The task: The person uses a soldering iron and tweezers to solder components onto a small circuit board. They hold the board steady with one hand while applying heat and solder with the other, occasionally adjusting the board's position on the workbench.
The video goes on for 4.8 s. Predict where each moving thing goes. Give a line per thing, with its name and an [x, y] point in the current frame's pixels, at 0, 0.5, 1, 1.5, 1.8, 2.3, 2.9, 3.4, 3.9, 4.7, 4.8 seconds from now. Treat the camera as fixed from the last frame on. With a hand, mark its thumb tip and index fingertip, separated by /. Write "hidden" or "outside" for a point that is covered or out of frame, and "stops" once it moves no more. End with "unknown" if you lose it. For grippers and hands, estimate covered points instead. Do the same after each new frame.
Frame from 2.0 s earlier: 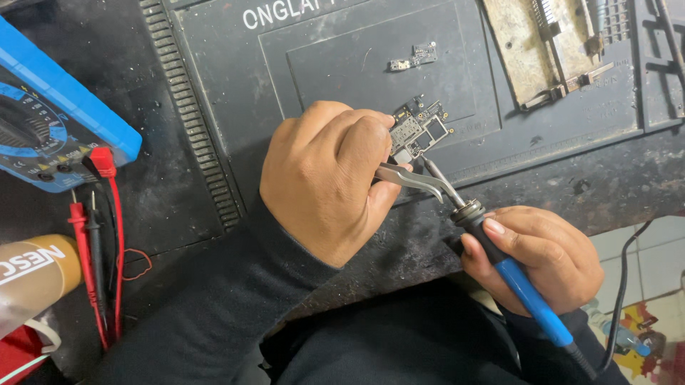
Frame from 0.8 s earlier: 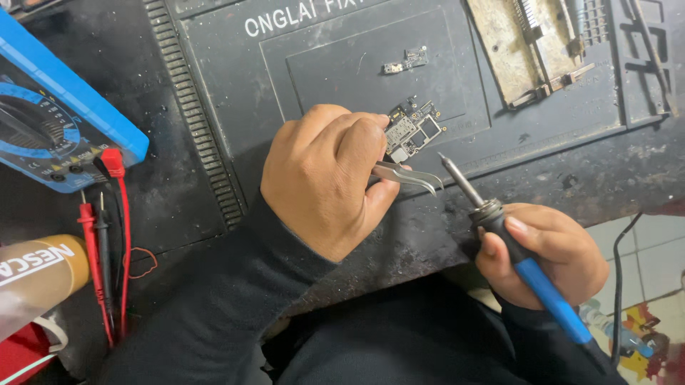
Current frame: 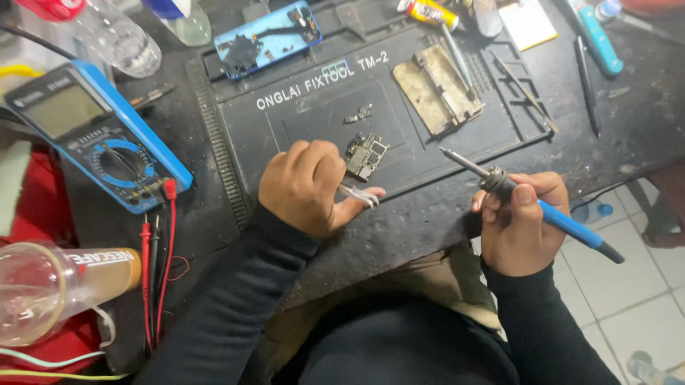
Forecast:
blue-handled soldering iron: [531, 204] [550, 190] [536, 183] [527, 191] [530, 189] [527, 184] [531, 199] [521, 186] [523, 196] stops
curved metal tweezers: [354, 192] [302, 183] [300, 182] [270, 161] [274, 163] [289, 176] [330, 141] [342, 150] [353, 157] [344, 135] [343, 137]
left hand: [387, 195]/[330, 175] [287, 198]/[290, 187] [289, 196]/[290, 190] [267, 178]/[263, 162] [264, 179]/[266, 174] [280, 191]/[281, 184] [310, 153]/[323, 147] [335, 164]/[331, 151] [370, 178]/[343, 160] [332, 142]/[335, 131] [330, 143]/[334, 134]
right hand: [524, 188]/[515, 189] [568, 182]/[531, 184] [531, 177]/[522, 162] [512, 191]/[509, 170] [523, 188]/[514, 170] [524, 177]/[509, 160] [523, 198]/[515, 180] [517, 184]/[508, 167] [507, 185]/[507, 175] [496, 182]/[502, 175] [495, 185]/[504, 178]

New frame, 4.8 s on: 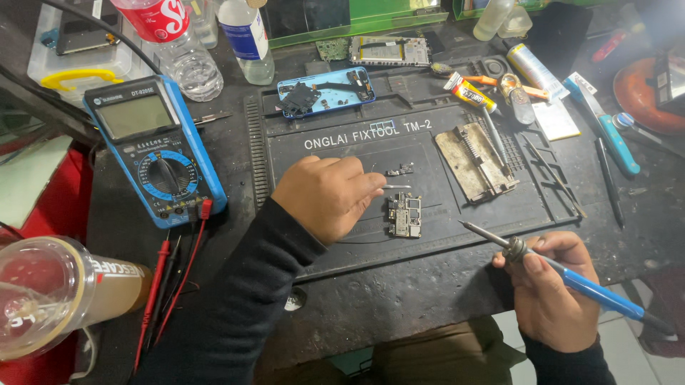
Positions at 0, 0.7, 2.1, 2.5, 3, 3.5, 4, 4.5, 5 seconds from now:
blue-handled soldering iron: [558, 274] [549, 262] [572, 269] [543, 268] [538, 258] stops
curved metal tweezers: [387, 187] [382, 194] [414, 203] [414, 209] [426, 221] [434, 225] stops
phone main circuit board: [405, 215] [405, 215] [416, 211] [420, 213] [424, 210] stops
left hand: [373, 191]/[378, 183] [371, 194]/[370, 193] [401, 232]/[395, 213] [405, 231]/[410, 199] [402, 228]/[416, 203] [405, 219]/[411, 210] [399, 223]/[414, 203] [397, 214]/[412, 206] [396, 217]/[412, 206]
right hand: [532, 259]/[541, 253] [529, 257]/[532, 242] [573, 257]/[557, 249] [516, 256]/[527, 247] [511, 249]/[523, 244] [502, 244]/[517, 245] [501, 242]/[517, 242] [501, 241]/[521, 244] [501, 242]/[522, 245]

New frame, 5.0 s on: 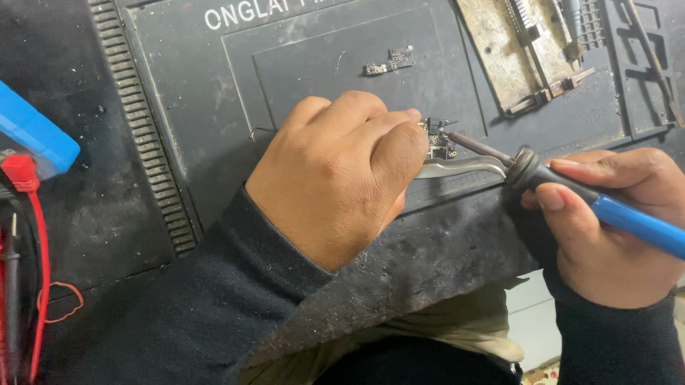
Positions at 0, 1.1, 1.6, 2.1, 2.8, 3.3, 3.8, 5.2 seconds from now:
left hand: [379, 150]/[406, 134] [382, 142]/[409, 131] [385, 143]/[407, 132] [383, 141]/[408, 132] [398, 127]/[399, 150] [386, 138]/[403, 143] [386, 141]/[395, 156] [364, 145]/[390, 162]

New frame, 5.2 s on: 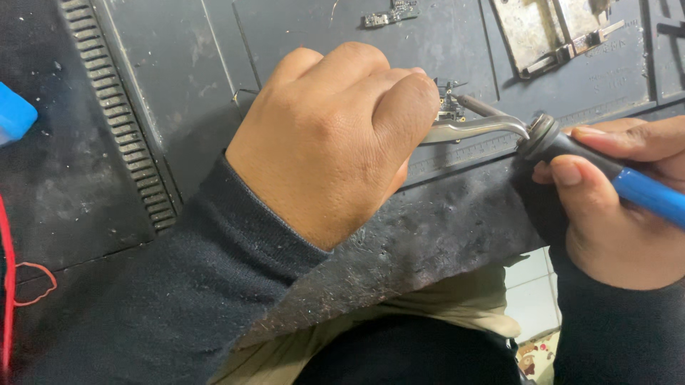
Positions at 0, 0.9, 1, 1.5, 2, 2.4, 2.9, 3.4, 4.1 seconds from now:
blue-handled soldering iron: [615, 178] [619, 177] [619, 179] [621, 179] [645, 172] [624, 169] stops
left hand: [360, 107]/[389, 125] [367, 102]/[389, 128] [367, 98]/[391, 126] [369, 101]/[391, 130] [359, 112]/[387, 126] [370, 95]/[389, 125] [363, 99]/[390, 127] [381, 97]/[391, 124] [370, 98]/[388, 130]
right hand: [559, 146]/[591, 138] [561, 144]/[590, 137] [563, 148]/[590, 141] [566, 151]/[589, 142] [613, 136]/[599, 138] [570, 136]/[592, 131] stops

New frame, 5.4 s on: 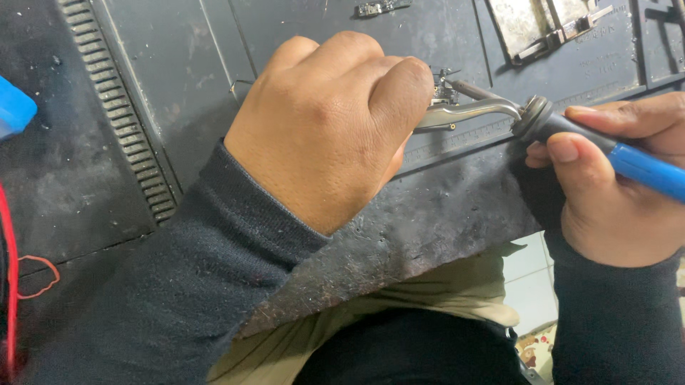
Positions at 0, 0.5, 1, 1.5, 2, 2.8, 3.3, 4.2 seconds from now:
blue-handled soldering iron: [612, 154] [614, 154] [612, 156] [633, 151] outside outside outside outside
curved metal tweezers: [455, 112] [455, 112] [454, 113] [446, 106] [359, 49] [402, 84] [394, 32] [445, 85]
phone main circuit board: [441, 94] [441, 95] [440, 96] [434, 99] [408, 125] [418, 95] [403, 82] [403, 82]
left hand: [365, 99]/[385, 111] [361, 95]/[383, 114] [365, 86]/[384, 114] [381, 100]/[384, 101] [391, 116]/[310, 82] [399, 103]/[366, 101] [363, 38]/[379, 27] [418, 85]/[435, 76]
right hand: [555, 125]/[586, 115] [559, 122]/[588, 115] [555, 127]/[586, 119] [597, 119]/[607, 119] outside/[647, 96] outside/[666, 51] outside outside

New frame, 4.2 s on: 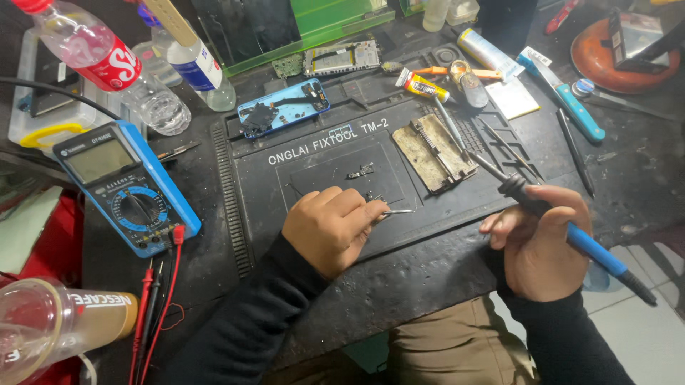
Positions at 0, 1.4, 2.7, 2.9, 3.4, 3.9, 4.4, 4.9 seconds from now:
blue-handled soldering iron: [563, 228] [433, 131] [418, 149] [419, 149] [431, 129] [419, 144] [418, 144] [423, 136]
curved metal tweezers: [386, 213] [343, 180] [352, 191] [351, 190] [332, 189] [345, 191] [349, 196] [331, 192]
left hand: [373, 214]/[381, 209] [327, 186]/[337, 176] [347, 198]/[353, 180] [348, 195]/[351, 180] [337, 193]/[342, 177] [349, 196]/[352, 181] [358, 196]/[355, 177] [346, 191]/[350, 180]
right hand: [568, 213]/[531, 195] [392, 169]/[414, 132] [383, 177]/[402, 158] [383, 174]/[405, 155] [383, 176]/[407, 142] [384, 180]/[405, 150] [380, 182]/[404, 151] [394, 167]/[406, 142]

